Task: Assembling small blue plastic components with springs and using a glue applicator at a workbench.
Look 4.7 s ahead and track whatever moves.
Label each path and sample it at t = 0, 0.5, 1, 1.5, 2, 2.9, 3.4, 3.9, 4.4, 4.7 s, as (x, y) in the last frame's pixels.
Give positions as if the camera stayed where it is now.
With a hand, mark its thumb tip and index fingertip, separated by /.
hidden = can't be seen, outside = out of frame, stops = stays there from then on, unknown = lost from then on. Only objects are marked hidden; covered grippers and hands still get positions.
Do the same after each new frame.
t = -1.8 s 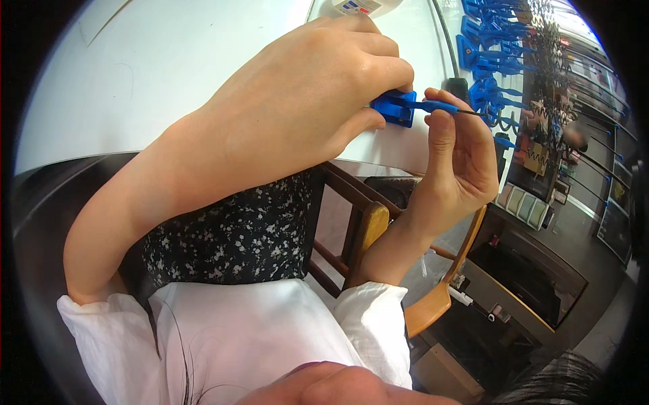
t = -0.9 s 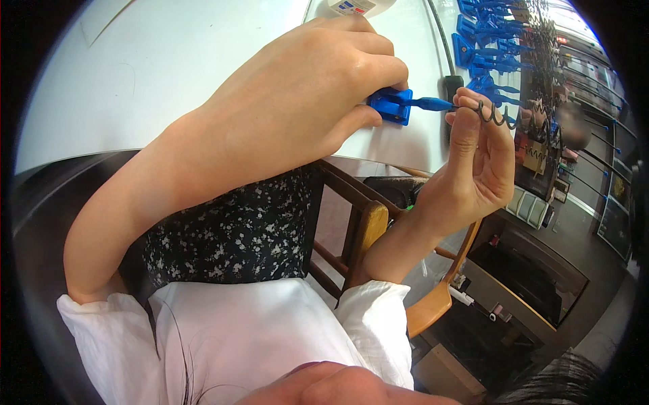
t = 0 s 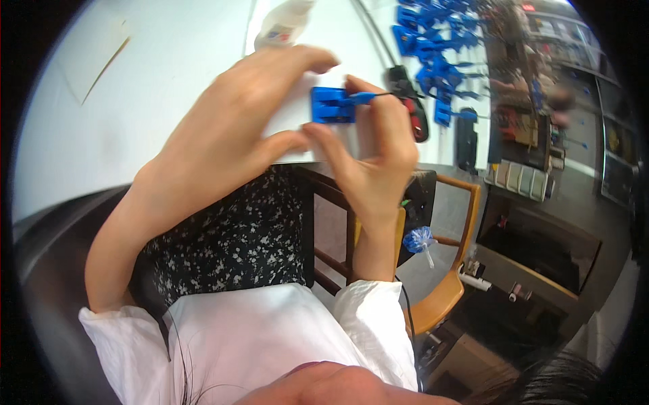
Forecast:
blue base with spring antenna: (335, 104) (456, 141) (509, 118) (473, 82) (470, 80) hidden hidden hidden hidden hidden
black coiled wire rod: hidden hidden hidden hidden hidden hidden hidden hidden outside (359, 172)
left hand: (301, 131)/(335, 62) (229, 188)/(239, 124) (240, 199)/(253, 144) (221, 199)/(235, 143) (218, 194)/(230, 140) (184, 125)/(174, 119) unknown
right hand: (309, 125)/(349, 87) (421, 144)/(457, 128) (492, 112)/(505, 110) (463, 88)/(472, 78) (460, 131)/(474, 114) (560, 254)/(554, 225) (491, 162)/(471, 134) (401, 106)/(395, 88) (437, 135)/(414, 90) (369, 157)/(368, 115)

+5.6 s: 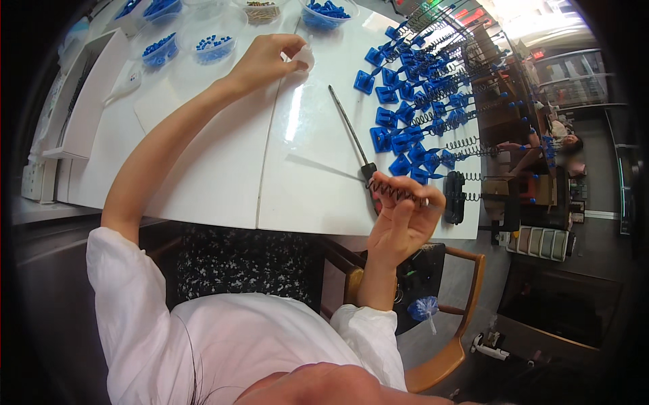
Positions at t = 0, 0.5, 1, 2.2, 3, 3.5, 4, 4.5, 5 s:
black coiled wire rod: (398, 193) (319, 170) (310, 168) (299, 139) (297, 130) (293, 130) (296, 129) (314, 126) (314, 126)
white glue bottle: (302, 59) (309, 63) (309, 63) (309, 63) (309, 63) (309, 63) (309, 63) (312, 61) (279, 153)
small blue tip cap: hidden hidden hidden hidden (239, 144) (235, 160) (237, 163) (231, 156) (223, 153)
left hand: (303, 67)/(305, 56) (293, 77)/(300, 48) (206, 22)/(209, 20) (228, 78)/(234, 78) (230, 141)/(241, 140) (232, 162)/(238, 152) (233, 165)/(233, 156) (226, 156)/(230, 148) (218, 160)/(217, 145)
right hand: (401, 197)/(414, 187) (338, 190)/(333, 190) (333, 183)/(324, 177) (314, 168)/(310, 148) (320, 168)/(313, 147) (320, 167)/(312, 146) (320, 165)/(313, 144) (307, 71)/(332, 51) (264, 160)/(272, 134)

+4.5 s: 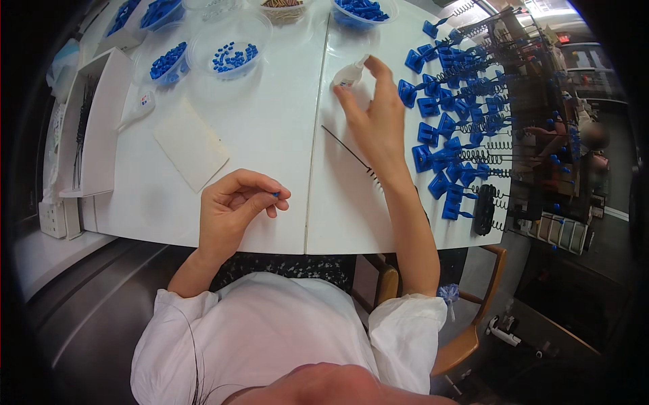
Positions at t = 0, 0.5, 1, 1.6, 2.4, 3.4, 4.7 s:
white glue bottle: (350, 76) (326, 191) (335, 217) (351, 216) (369, 196) (370, 199) (394, 206)
small blue tip cap: (277, 195) (272, 203) (298, 217) (306, 222) (307, 229) (319, 227) (325, 218)
left hand: (271, 195)/(275, 188) (266, 208)/(265, 196) (288, 219)/(294, 210) (297, 227)/(283, 203) (300, 235)/(282, 211) (313, 233)/(298, 209) (316, 225)/(300, 205)
right hand: (346, 87)/(371, 61) (310, 195)/(317, 172) (335, 228)/(322, 200) (337, 227)/(349, 200) (385, 197)/(369, 176) (387, 186)/(379, 165) (416, 208)/(414, 180)

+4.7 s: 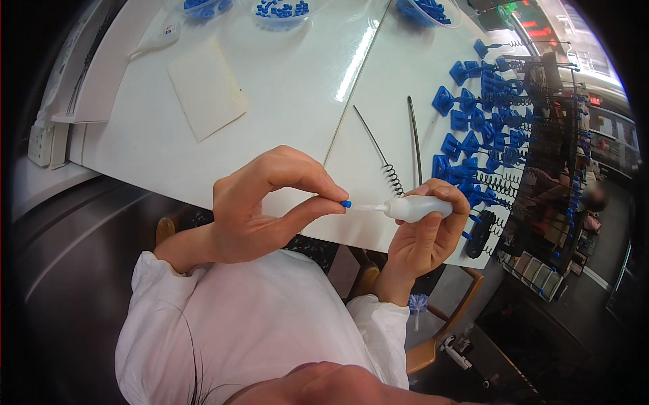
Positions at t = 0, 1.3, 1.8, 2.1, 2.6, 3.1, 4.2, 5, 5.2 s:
black coiled wire rod: (391, 177) (391, 177) (391, 177) (391, 177) (391, 177) (391, 177) (391, 177) (469, 244) (495, 256)
white glue bottle: (416, 209) (414, 216) (415, 218) (415, 221) (417, 220) (415, 221) (400, 128) (390, 132) (390, 132)
small blue tip cap: (346, 204) (343, 206) (343, 205) (342, 205) (344, 203) (342, 204) (319, 183) (308, 190) (317, 197)
left hand: (330, 208)/(326, 183) (329, 212)/(324, 190) (329, 210)/(325, 188) (328, 210)/(325, 188) (330, 207)/(326, 188) (329, 207)/(325, 188) (309, 181)/(293, 158) (298, 191)/(280, 165) (307, 197)/(287, 170)
right hand: (436, 217)/(439, 188) (430, 221)/(445, 198) (430, 223)/(446, 200) (428, 223)/(446, 201) (428, 224)/(447, 202) (425, 225)/(445, 203) (401, 135)/(419, 124) (468, 220)/(473, 209) (501, 279)/(475, 230)

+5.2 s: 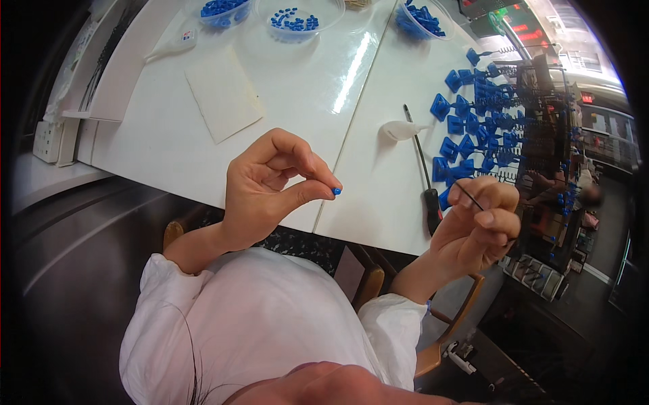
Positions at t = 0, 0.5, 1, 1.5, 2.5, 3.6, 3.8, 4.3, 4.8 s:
black coiled wire rod: (497, 231) (515, 285) (510, 272) (510, 267) (492, 234) (495, 236) (493, 233) (495, 229) (502, 239)
small blue tip cap: (337, 191) (361, 204) (359, 203) (361, 205) (353, 200) (357, 202) (359, 200) (372, 192) (377, 195)
left hand: (327, 192)/(309, 166) (349, 204)/(335, 179) (350, 204)/(333, 180) (350, 203)/(330, 180) (346, 197)/(323, 177) (348, 194)/(324, 178) (348, 197)/(326, 173) (330, 210)/(350, 174) (325, 225)/(353, 178)
right hand: (504, 255)/(478, 214) (467, 287)/(436, 243) (465, 264)/(422, 229) (454, 256)/(418, 225) (431, 225)/(401, 205) (431, 225)/(404, 202) (429, 227)/(404, 200) (436, 215)/(414, 195) (453, 228)/(426, 200)

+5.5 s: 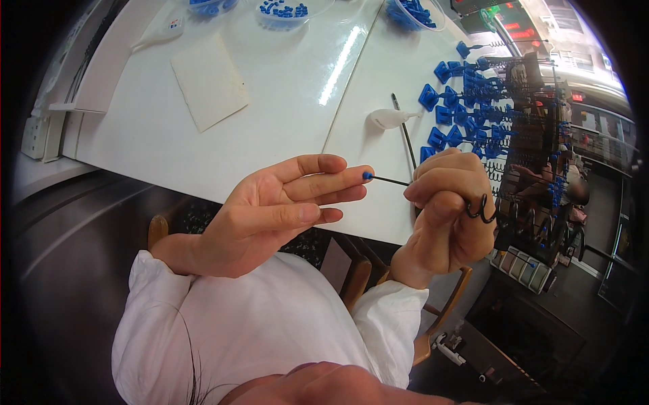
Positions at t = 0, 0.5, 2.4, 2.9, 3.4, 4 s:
black coiled wire rod: (499, 214) hidden (504, 208) (503, 206) (499, 207) (477, 180)
small blue tip cap: (367, 175) hidden (380, 174) (381, 173) (378, 174) (373, 163)

